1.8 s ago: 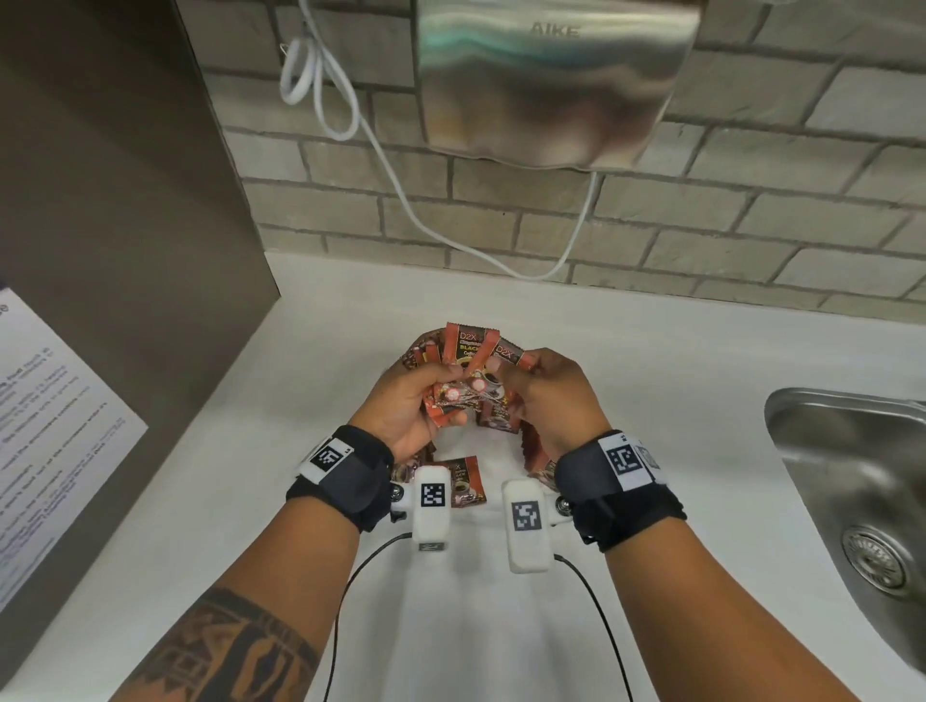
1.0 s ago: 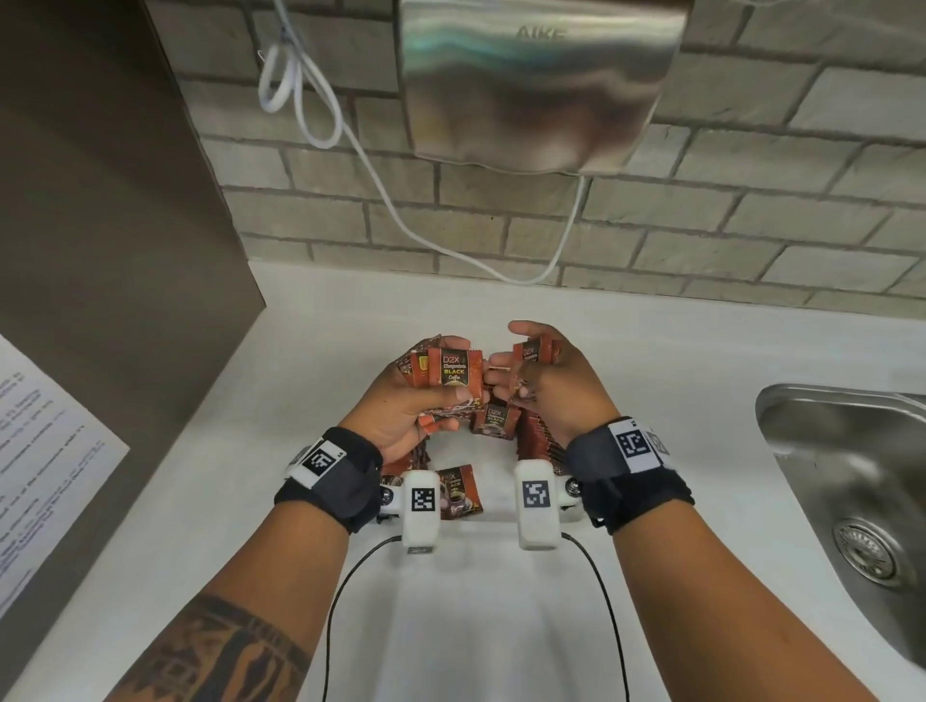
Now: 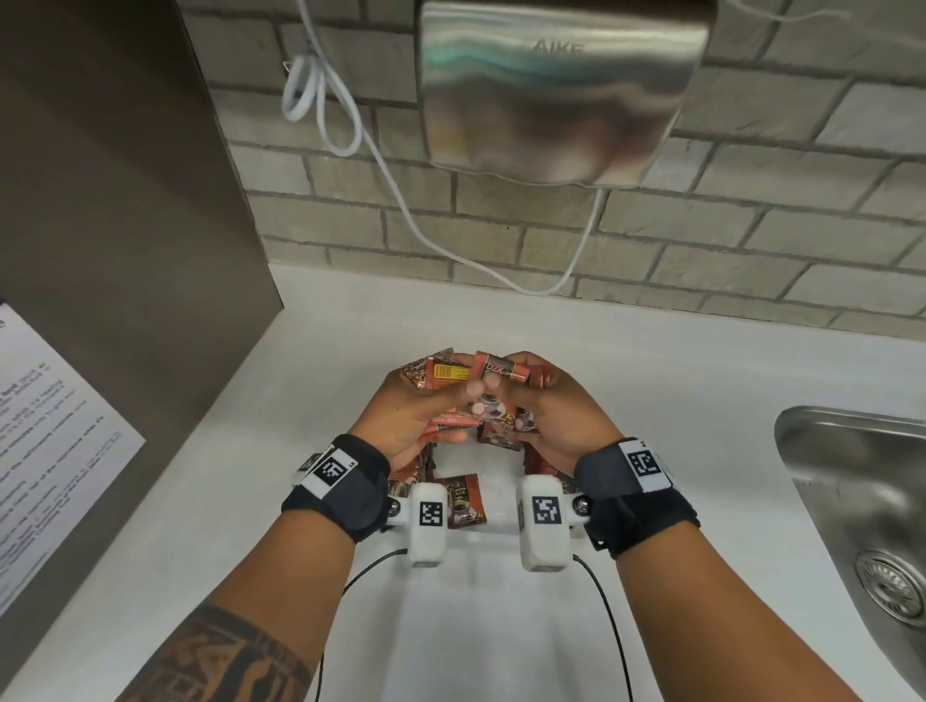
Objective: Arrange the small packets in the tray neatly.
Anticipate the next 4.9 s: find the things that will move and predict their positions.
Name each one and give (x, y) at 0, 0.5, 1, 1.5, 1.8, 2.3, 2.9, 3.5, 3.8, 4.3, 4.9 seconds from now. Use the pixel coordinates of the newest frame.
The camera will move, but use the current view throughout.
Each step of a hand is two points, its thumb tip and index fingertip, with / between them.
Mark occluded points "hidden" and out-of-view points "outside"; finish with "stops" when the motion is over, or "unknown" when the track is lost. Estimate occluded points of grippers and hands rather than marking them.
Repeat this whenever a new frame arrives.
stack of orange coffee packets: (466, 385) (470, 390) (461, 391) (452, 398) (469, 393) (468, 395) (453, 391) (474, 382) (493, 402) (526, 400) (509, 427)
left hand: (479, 379)/(482, 371) (469, 355)/(479, 372) (469, 369)/(468, 361) (459, 376)/(478, 364) (478, 374)/(485, 376) (467, 377)/(466, 370) (461, 385)/(474, 367) (462, 378)/(457, 362) (489, 400)/(476, 376) (456, 380)/(469, 369) (519, 465)/(549, 377)
right hand: (483, 374)/(489, 377) (475, 394)/(488, 376) (510, 371)/(506, 359) (502, 409)/(499, 359) (471, 386)/(486, 376) (486, 392)/(503, 372) (499, 399)/(503, 362) (474, 399)/(486, 383) (472, 420)/(470, 393) (512, 357)/(501, 378) (477, 398)/(470, 393)

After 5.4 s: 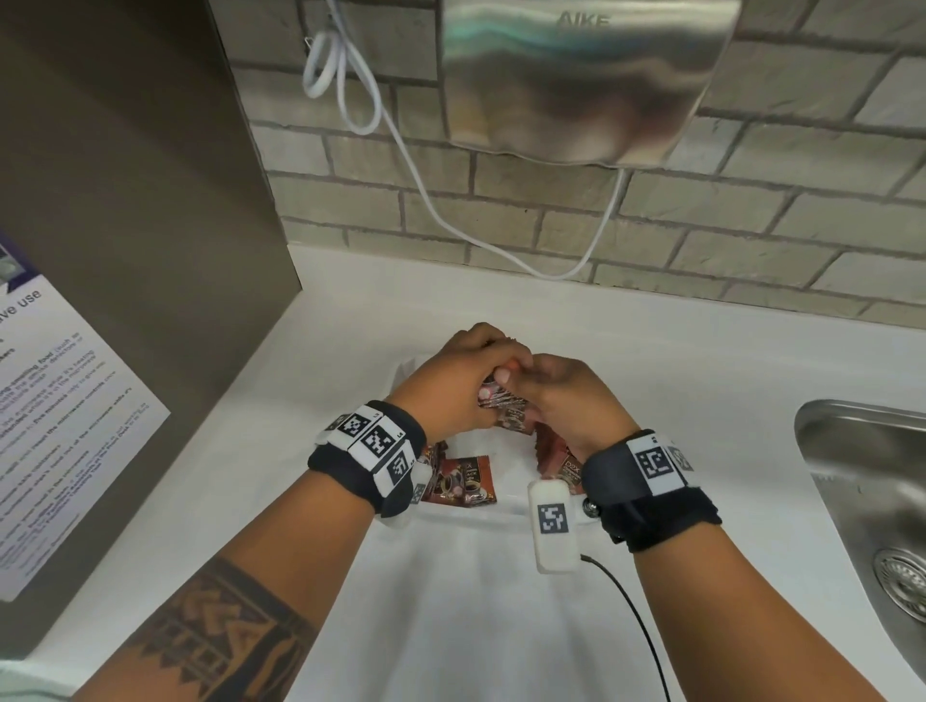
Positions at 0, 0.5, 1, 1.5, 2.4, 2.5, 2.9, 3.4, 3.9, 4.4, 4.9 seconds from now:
stack of orange coffee packets: (502, 398) (494, 356) (491, 378) (485, 379) (495, 435) (502, 438) (504, 437) (507, 435) (503, 432) (495, 412) (492, 383)
orange coffee packet: hidden hidden hidden (505, 377) (518, 407) (519, 409) (520, 412) (520, 412) (521, 413) hidden hidden
left hand: (499, 412)/(530, 361) (525, 353)/(533, 308) (521, 389)/(523, 347) (515, 402)/(523, 355) (487, 467)/(492, 450) (493, 471)/(490, 462) (500, 458)/(495, 451) (502, 461)/(495, 452) (502, 454)/(493, 444) (516, 449)/(509, 432) (515, 411)/(518, 389)
right hand: (496, 367)/(497, 370) (504, 359)/(498, 351) (524, 339)/(532, 332) (514, 354)/(518, 347) (537, 396)/(524, 400) (535, 401)/(521, 406) (530, 406)/(520, 413) (524, 409)/(524, 402) (534, 403)/(533, 394) (508, 417)/(516, 407) (524, 372)/(525, 370)

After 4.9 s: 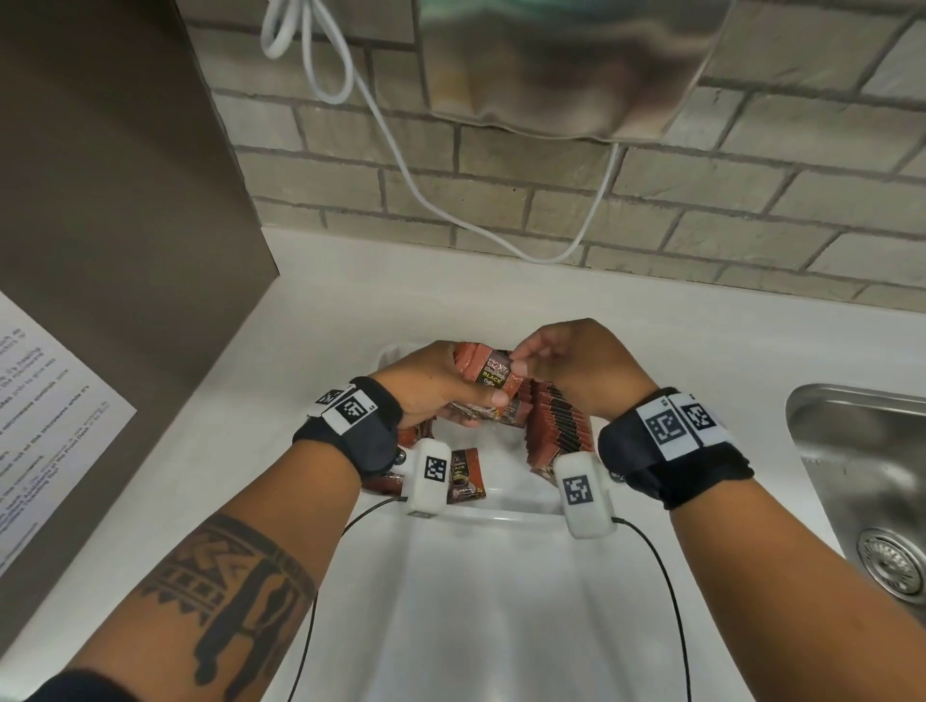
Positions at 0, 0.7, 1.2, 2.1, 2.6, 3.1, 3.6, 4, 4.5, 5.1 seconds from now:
stack of orange coffee packets: (479, 375) (485, 415) (498, 425) (482, 383) (479, 379) (455, 411) (500, 433) (499, 433) (478, 377) (483, 378)
orange coffee packet: (496, 376) (509, 405) (513, 412) hidden hidden hidden hidden hidden hidden hidden
orange coffee packet: hidden hidden hidden hidden (505, 393) (506, 411) (510, 417) (511, 414) (510, 415) hidden
left hand: (504, 404)/(507, 380) (495, 441)/(475, 442) (504, 443)/(479, 449) (504, 400)/(508, 390) (501, 420)/(515, 387) (457, 441)/(440, 435) (499, 458)/(475, 456) (502, 459)/(479, 454) (502, 408)/(509, 393) (509, 413)/(515, 388)
right hand: (513, 363)/(514, 361) (519, 404)/(514, 403) (523, 398)/(527, 390) (504, 370)/(514, 373) (515, 372)/(516, 368) (526, 396)/(520, 400) (518, 408)/(518, 404) (523, 397)/(520, 399) (503, 376)/(509, 369) (513, 367)/(512, 362)

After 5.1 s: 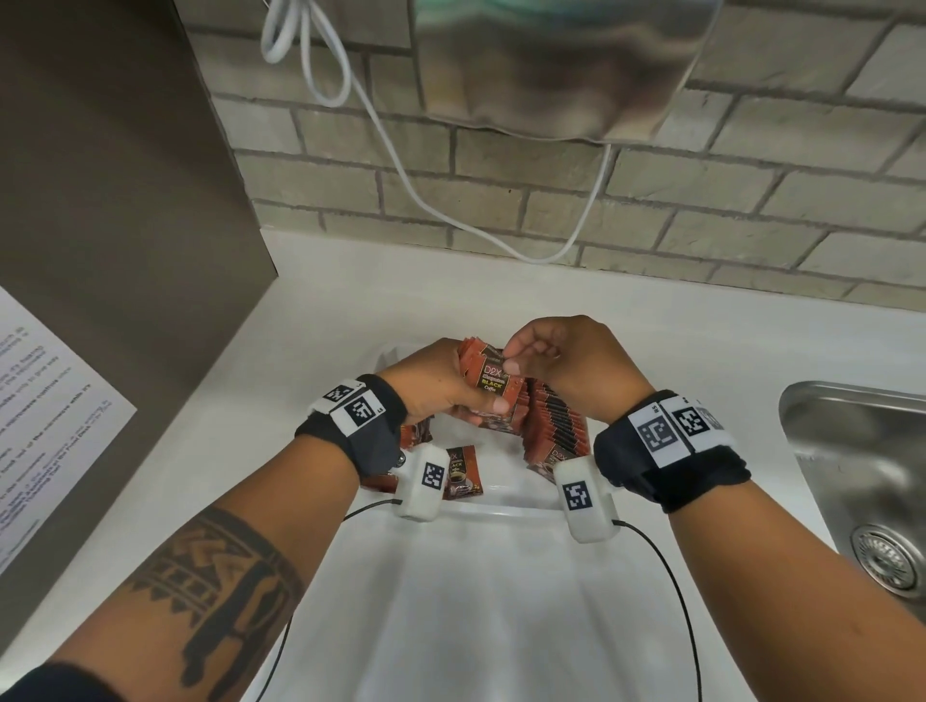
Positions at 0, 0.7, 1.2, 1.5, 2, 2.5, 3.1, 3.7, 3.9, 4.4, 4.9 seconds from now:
stack of orange coffee packets: (479, 375) (457, 404) (497, 435) (499, 433) (488, 415) (470, 375) (488, 427) (496, 436) (494, 436) (492, 410) (476, 371)
orange coffee packet: (496, 379) (502, 407) (506, 415) (508, 415) (509, 418) (509, 418) hidden hidden hidden hidden hidden
orange coffee packet: hidden hidden hidden hidden hidden (513, 374) (511, 422) stops
left hand: (505, 408)/(511, 385) (465, 427)/(434, 432) (498, 459)/(477, 459) (502, 457)/(480, 456) (492, 443)/(481, 445) (500, 379)/(502, 387) (496, 449)/(486, 452) (501, 455)/(480, 457) (497, 457)/(474, 462) (497, 440)/(493, 445) (506, 401)/(504, 392)
right hand: (508, 364)/(507, 358) (521, 386)/(512, 395) (519, 407)/(510, 415) (520, 402)/(508, 410) (525, 381)/(516, 389) (525, 360)/(526, 357) (513, 393)/(516, 393) (510, 394)/(501, 402) (519, 382)/(509, 391) (513, 378)/(519, 386) (522, 357)/(522, 359)

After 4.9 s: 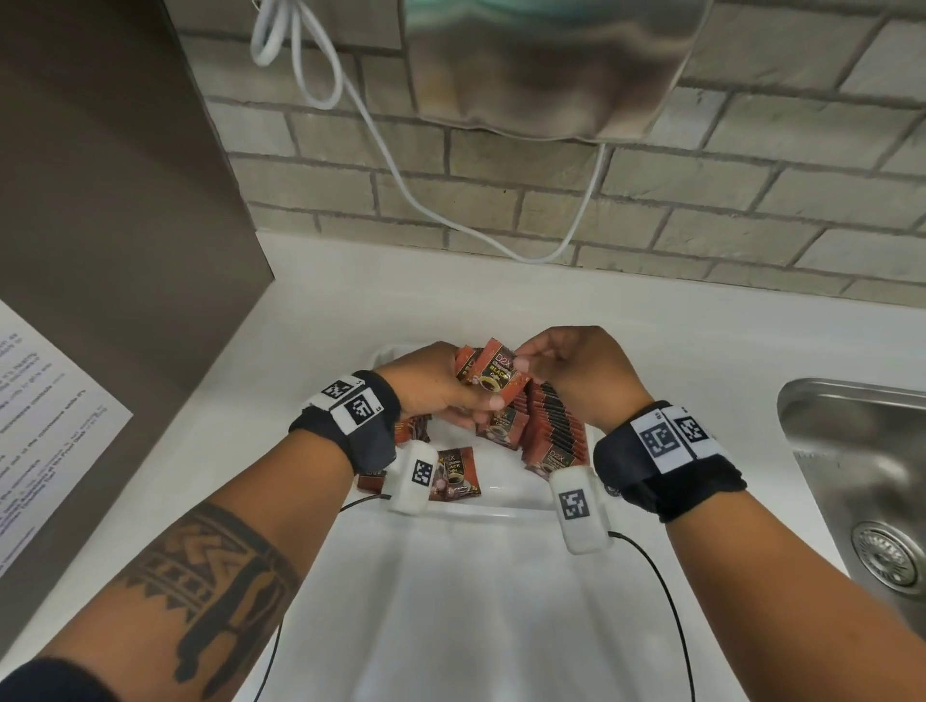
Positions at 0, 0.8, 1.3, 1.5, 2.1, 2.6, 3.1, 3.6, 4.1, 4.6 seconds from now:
stack of orange coffee packets: (472, 372) (499, 438) (500, 438) (500, 438) (489, 387) (457, 401) (499, 438) (500, 437) (490, 402) hidden
orange coffee packet: (499, 371) (511, 429) (512, 428) (510, 425) hidden hidden hidden hidden hidden hidden
orange coffee packet: hidden hidden hidden hidden (504, 389) (503, 419) (512, 434) (513, 432) (513, 435) hidden
orange coffee packet: hidden hidden hidden hidden hidden hidden hidden hidden (491, 399) (502, 421)
left hand: (502, 402)/(501, 393) (500, 463)/(475, 466) (503, 464)/(475, 469) (499, 465)/(474, 472) (512, 424)/(527, 403) (471, 430)/(444, 433) (503, 467)/(477, 473) (504, 468)/(483, 472) (496, 436)/(508, 431) (497, 436)/(449, 427)
right hand: (518, 358)/(518, 360) (509, 404)/(511, 412) (510, 411)/(505, 414) (515, 399)/(508, 403) (518, 368)/(515, 368) (518, 394)/(514, 401) (515, 410)/(510, 420) (521, 400)/(513, 409) (511, 391)/(511, 389) (521, 395)/(517, 400)

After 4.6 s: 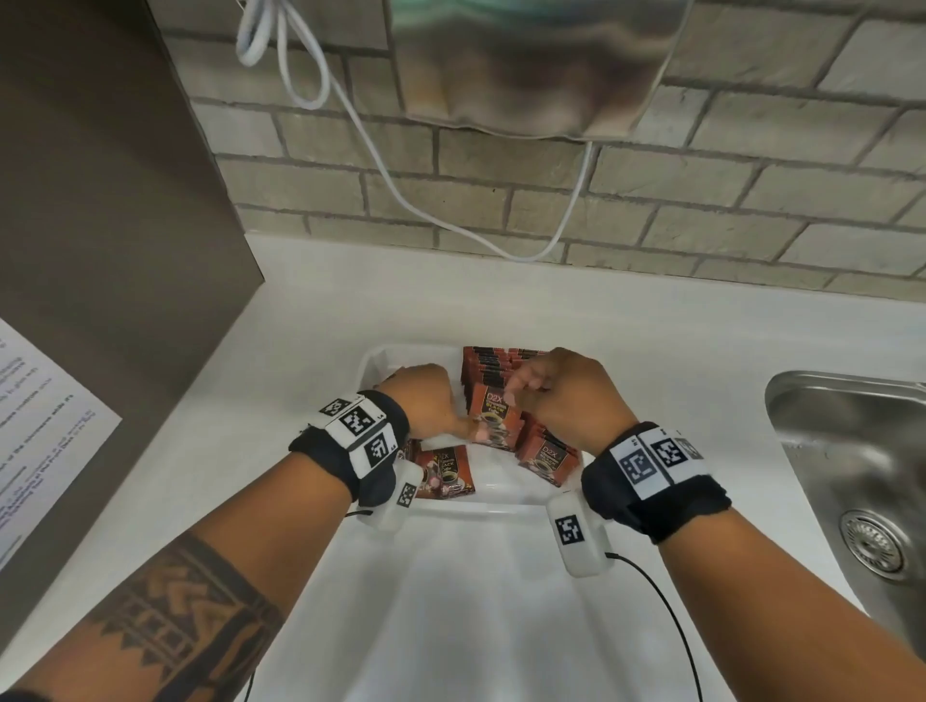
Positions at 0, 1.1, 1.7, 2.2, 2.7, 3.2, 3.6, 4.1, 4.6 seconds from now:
orange coffee packet: (447, 472) (447, 472) (447, 472) (428, 471) (419, 471) (409, 452) (415, 453) (426, 454) (429, 451)
handful of loose orange coffee packets: hidden hidden (402, 461) (404, 463) (396, 459) (390, 454) (390, 456) (393, 452) (397, 424)
left hand: (490, 433)/(442, 425) (494, 466)/(490, 459) (395, 433)/(426, 428) (403, 461)/(424, 444) (380, 449)/(408, 443) (377, 436)/(403, 438) (369, 447)/(395, 443) (374, 460)/(398, 450) (378, 419)/(399, 403)
right hand: (513, 392)/(509, 397) (514, 408)/(512, 413) (458, 489)/(466, 479) (444, 471)/(454, 462) (425, 473)/(453, 448) (388, 464)/(418, 446) (419, 465)/(423, 446) (431, 467)/(438, 438) (441, 457)/(442, 435)

